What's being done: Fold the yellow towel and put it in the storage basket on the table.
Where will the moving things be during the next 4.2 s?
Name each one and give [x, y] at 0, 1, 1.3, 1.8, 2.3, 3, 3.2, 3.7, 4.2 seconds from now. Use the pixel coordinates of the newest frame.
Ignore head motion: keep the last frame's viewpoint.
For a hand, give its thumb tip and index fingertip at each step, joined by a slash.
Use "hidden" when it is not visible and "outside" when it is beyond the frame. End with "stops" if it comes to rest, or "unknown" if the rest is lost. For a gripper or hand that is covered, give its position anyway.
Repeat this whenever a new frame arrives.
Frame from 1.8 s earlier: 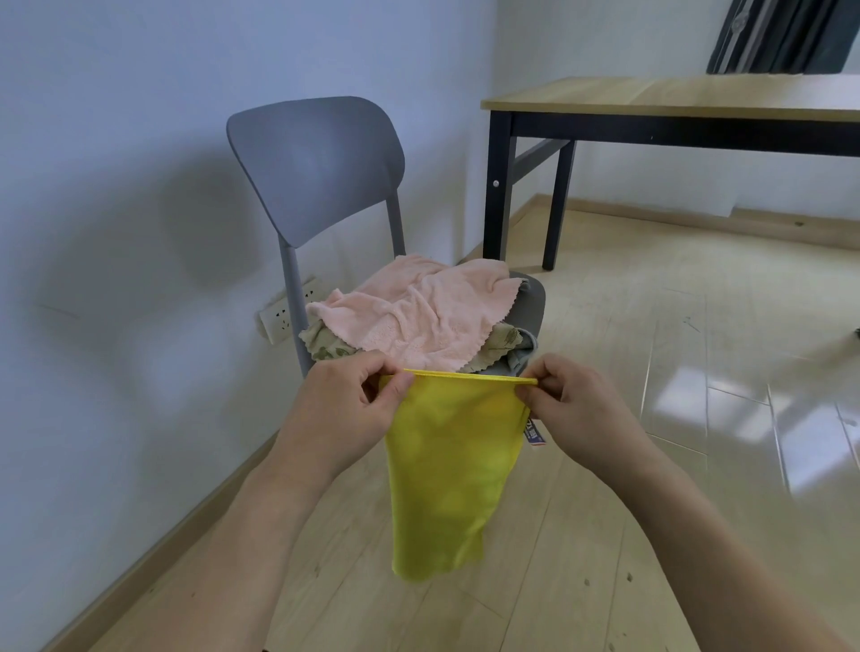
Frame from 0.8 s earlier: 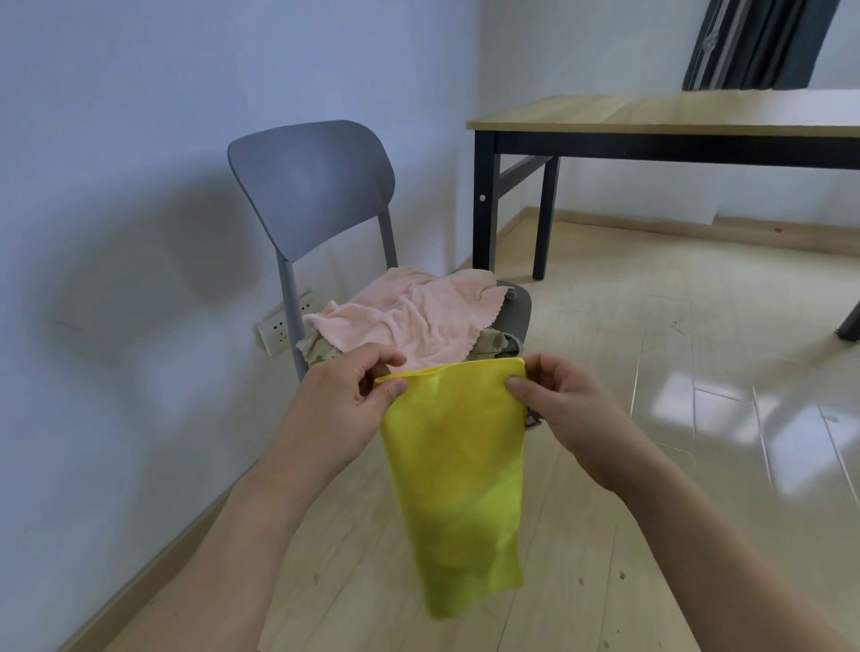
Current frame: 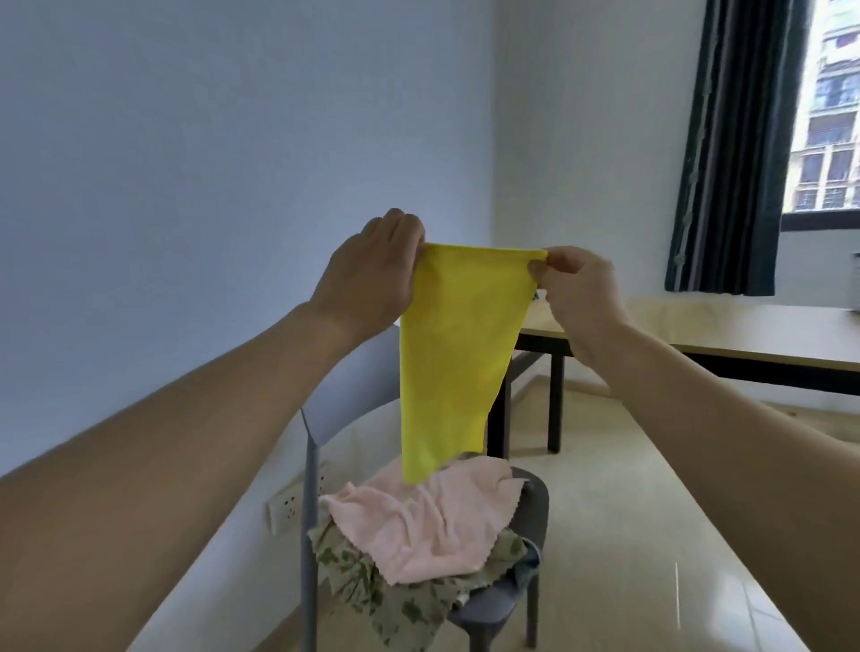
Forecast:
yellow towel: [454, 350] [454, 555] [453, 559] [441, 557] [417, 629] outside outside outside outside
left hand: [408, 245]/[407, 254] [403, 487]/[403, 495] [407, 494]/[409, 495] [399, 477]/[418, 481] [400, 523]/[419, 533] outside outside [432, 625]/[458, 618] [421, 623]/[447, 616]
right hand: [536, 263]/[524, 261] [485, 488]/[479, 491] [471, 491]/[465, 486] [484, 504]/[465, 482] [496, 590]/[498, 598] outside outside outside outside

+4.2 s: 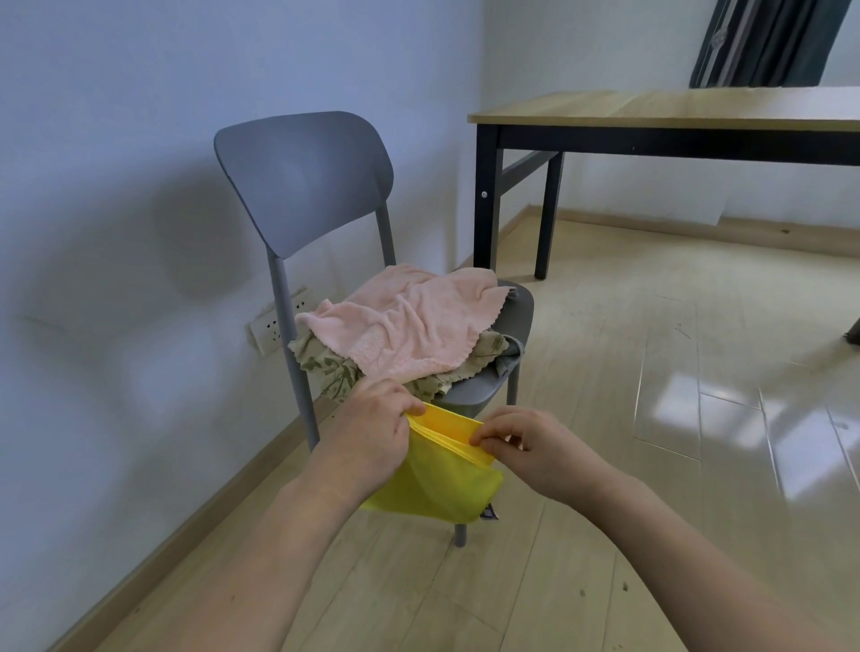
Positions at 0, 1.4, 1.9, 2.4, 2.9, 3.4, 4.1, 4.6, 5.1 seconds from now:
yellow towel: [437, 473] [443, 345] [437, 354] [443, 346] [447, 336] [464, 384] [495, 285] [584, 75] outside
left hand: [399, 401]/[426, 396] [371, 291]/[384, 287] [376, 398]/[383, 390] [396, 317]/[394, 322] [402, 306]/[394, 314] [409, 336]/[399, 336] [445, 233]/[451, 244] [531, 26]/[533, 50] outside
right hand: [481, 434]/[465, 439] [483, 281]/[489, 277] [489, 391]/[490, 380] [477, 330]/[479, 321] [476, 308]/[471, 302] [519, 351]/[499, 335] [543, 242]/[538, 260] [648, 26]/[629, 64] outside

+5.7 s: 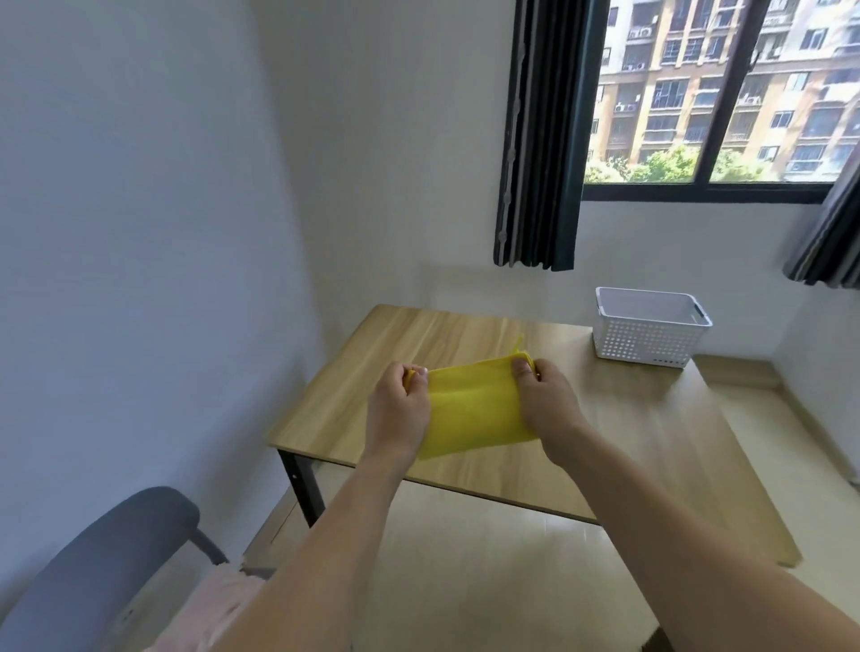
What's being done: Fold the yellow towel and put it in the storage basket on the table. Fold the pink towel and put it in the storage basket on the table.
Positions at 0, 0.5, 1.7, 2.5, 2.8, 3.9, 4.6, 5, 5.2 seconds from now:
yellow towel: [473, 406] [601, 366] [719, 268] [637, 326] [628, 338] [623, 343] stops
left hand: [419, 363]/[423, 376] [559, 347]/[562, 347] [706, 278]/[709, 281] [624, 323]/[632, 320] [620, 331]/[619, 339] [629, 283]/[619, 280] [621, 283]/[601, 273] [561, 304]/[545, 291] [512, 319]/[495, 309]
right hand: [520, 356]/[512, 371] [631, 325]/[620, 328] [712, 240]/[698, 241] [625, 311]/[623, 317] [616, 324]/[610, 328] [654, 279]/[644, 278] [662, 280]/[647, 270] [613, 292]/[598, 277] [579, 306]/[562, 291]

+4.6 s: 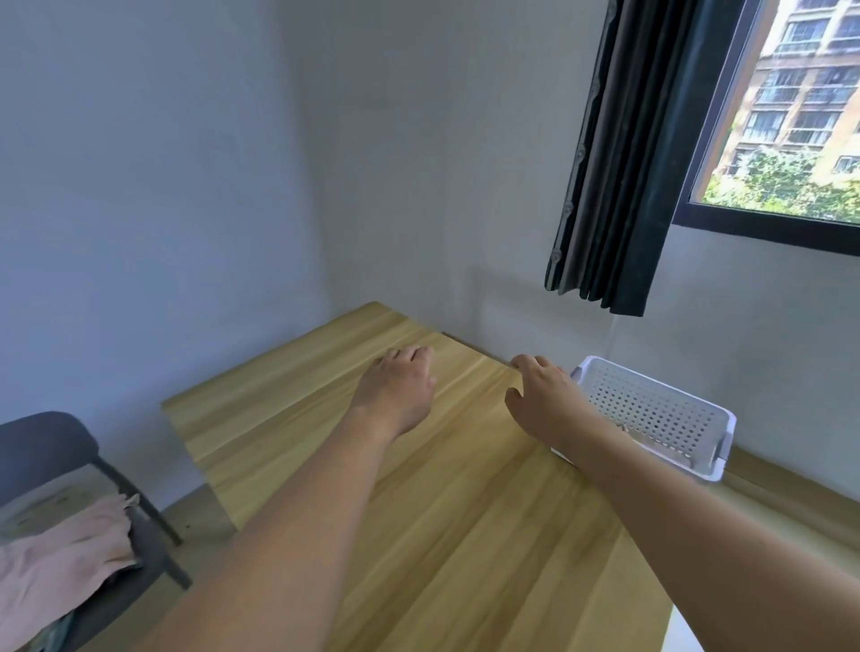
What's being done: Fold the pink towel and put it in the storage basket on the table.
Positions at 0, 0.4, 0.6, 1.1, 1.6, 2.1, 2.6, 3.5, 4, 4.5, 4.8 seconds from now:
pink towel with scalloped edges: [56, 565] [56, 565] [56, 565] [56, 565] [56, 565] [56, 565] [56, 565] [45, 585] outside outside outside
left hand: [432, 372]/[427, 347] [276, 377]/[289, 351] [182, 378]/[198, 356] outside/[18, 362] outside outside [11, 530]/[28, 523] [2, 550]/outside outside outside outside
right hand: [512, 387]/[514, 363] [338, 386]/[357, 354] [262, 391]/[284, 359] [4, 384]/[48, 358] outside outside [75, 496]/[91, 497] [67, 499]/[72, 504] outside outside outside

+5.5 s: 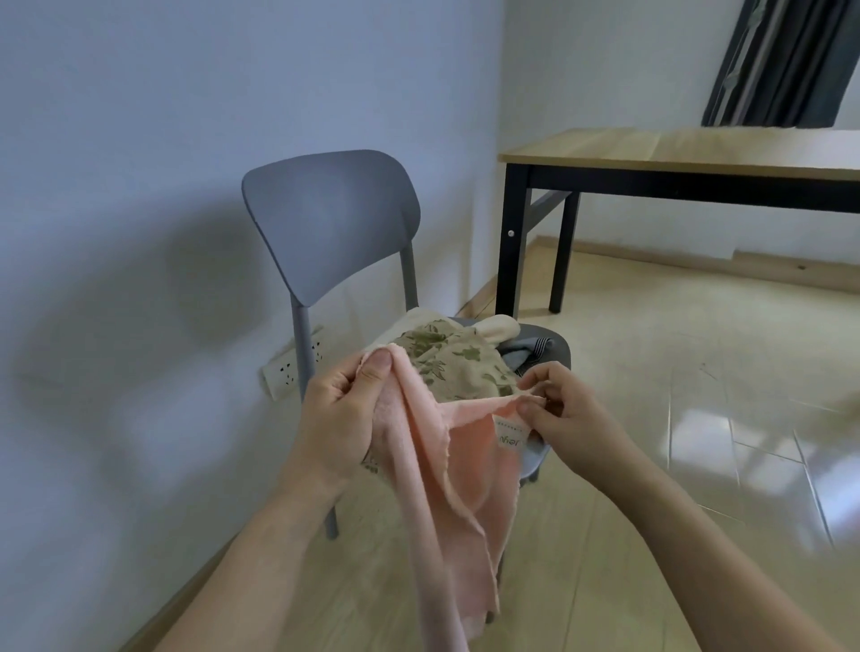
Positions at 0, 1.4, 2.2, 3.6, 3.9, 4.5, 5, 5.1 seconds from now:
pink towel with scalloped edges: [450, 491] [445, 504] [528, 497] [476, 520] [478, 554] [470, 264] [468, 164] [475, 213]
left hand: [386, 346]/[407, 374] [459, 398]/[443, 432] [480, 472]/[454, 491] [395, 392]/[385, 407] [400, 403]/[398, 389] [379, 97]/[399, 81] outside [339, 1]/[385, 8]
right hand: [520, 400]/[518, 393] [483, 430]/[469, 435] [572, 407]/[582, 410] [567, 419]/[559, 424] [579, 428]/[577, 450] [567, 91]/[558, 112] outside/[596, 12] [600, 11]/[591, 24]

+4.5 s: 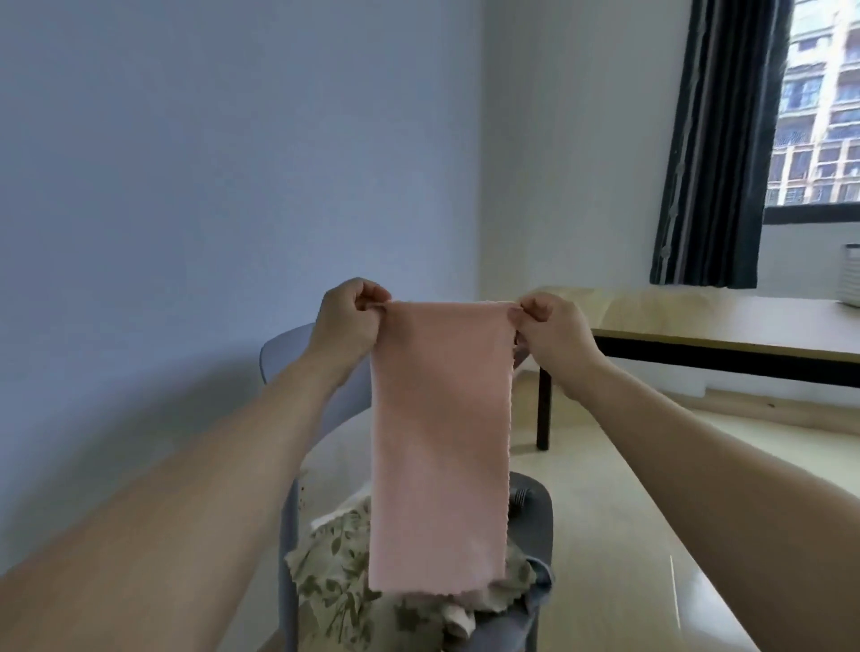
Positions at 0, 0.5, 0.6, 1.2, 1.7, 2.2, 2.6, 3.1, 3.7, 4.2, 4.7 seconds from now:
pink towel with scalloped edges: [441, 444] [436, 380] [442, 413] [437, 400] [458, 569] [458, 581] [454, 564] [449, 564] [451, 584] [464, 588] [467, 568]
left hand: [376, 309]/[391, 301] [358, 241]/[385, 235] [353, 267]/[383, 266] [364, 302]/[383, 297] [386, 558]/[403, 560] [405, 508]/[417, 515] [413, 496]/[418, 498] [404, 496]/[413, 504] [406, 510]/[413, 513] [409, 611]/[427, 610] [424, 538]/[427, 546]
right hand: [511, 311]/[506, 325] [527, 267]/[520, 278] [523, 276]/[517, 286] [511, 303]/[503, 309] [542, 560]/[532, 567] [527, 528]/[527, 537] [502, 507]/[500, 508] [503, 504]/[489, 507] [480, 537]/[484, 540] [500, 637]/[503, 644] [501, 564]/[514, 564]

